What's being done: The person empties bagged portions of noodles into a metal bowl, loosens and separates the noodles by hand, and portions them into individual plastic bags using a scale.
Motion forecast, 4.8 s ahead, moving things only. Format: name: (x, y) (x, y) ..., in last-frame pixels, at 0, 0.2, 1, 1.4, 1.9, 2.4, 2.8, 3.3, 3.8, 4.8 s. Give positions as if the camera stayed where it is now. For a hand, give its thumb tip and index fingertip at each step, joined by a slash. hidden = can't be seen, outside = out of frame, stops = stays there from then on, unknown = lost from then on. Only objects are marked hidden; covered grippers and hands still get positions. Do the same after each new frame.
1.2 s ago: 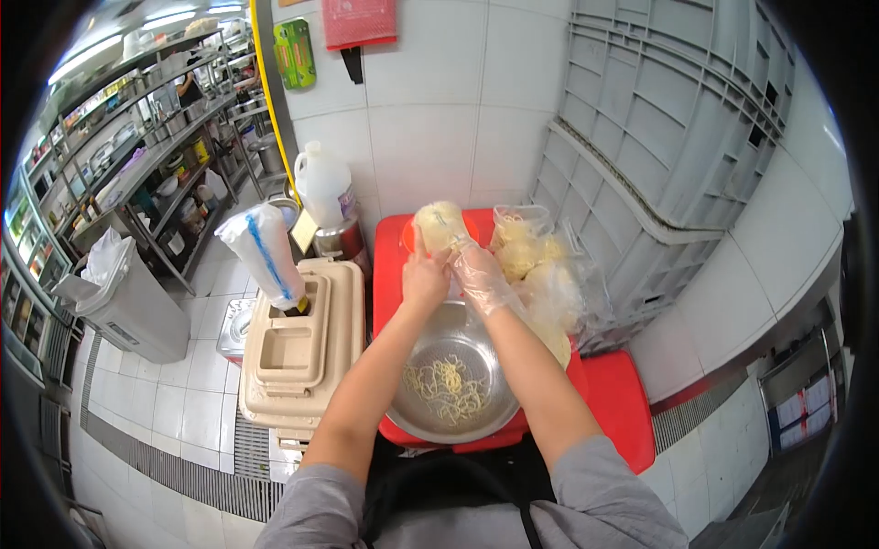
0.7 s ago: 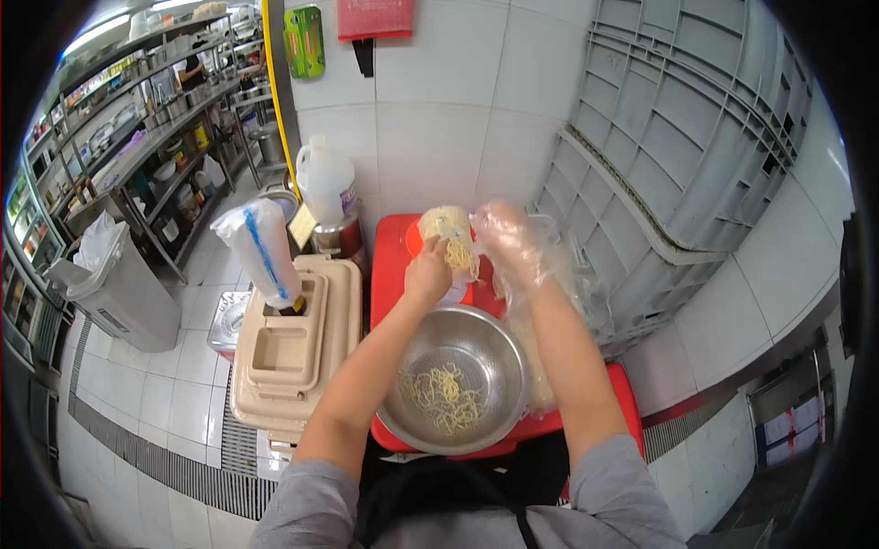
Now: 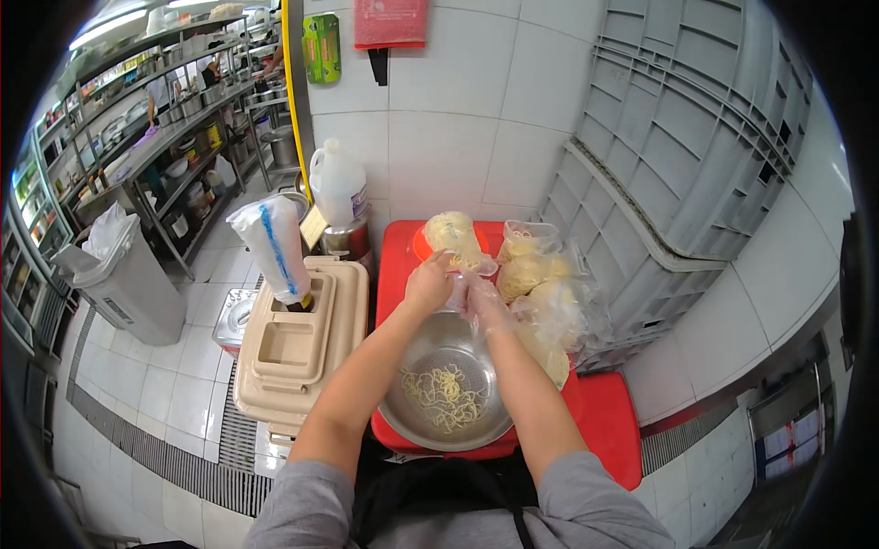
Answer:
small clear bag of noodles: (453, 239) (454, 243) (458, 247) (476, 227) (471, 369) (536, 239) (495, 272) stops
large clear bag of noodles: (545, 350) (545, 350) (545, 350) (545, 350) (545, 350) (545, 350) (545, 350) (545, 350) (547, 352) (474, 344)
left hand: (445, 274)/(448, 253) (447, 275)/(450, 252) (416, 299)/(413, 292) (460, 221)/(455, 231) (464, 305)/(449, 326) (373, 369)/(367, 369) (339, 389)/(333, 388) (501, 385)/(506, 363) (524, 382)/(521, 373) (402, 301)/(421, 320)
right hand: (462, 275)/(457, 287) (487, 269)/(482, 272) (460, 386)/(463, 384) (496, 370)/(499, 359) (497, 348)/(495, 338) (546, 198)/(550, 211) (493, 232)/(500, 231) (592, 334)/(590, 332) (556, 374)/(570, 348) (473, 371)/(457, 358)

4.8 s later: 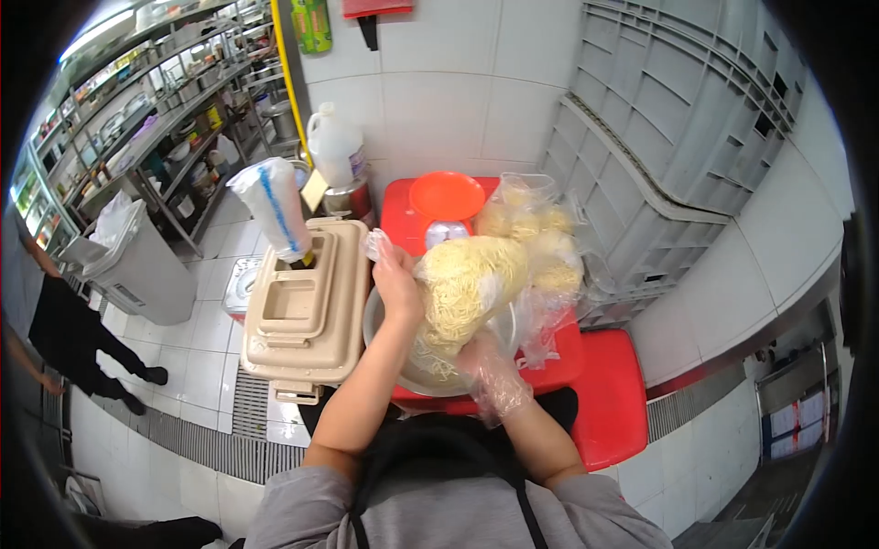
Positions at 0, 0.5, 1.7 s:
large clear bag of noodles: (467, 285) (409, 338) (460, 310)
left hand: (391, 241)/(411, 260) (426, 253)/(421, 280) (451, 258)/(451, 267)
right hand: (467, 314)/(452, 302) (416, 317)/(415, 282) (446, 251)/(442, 232)

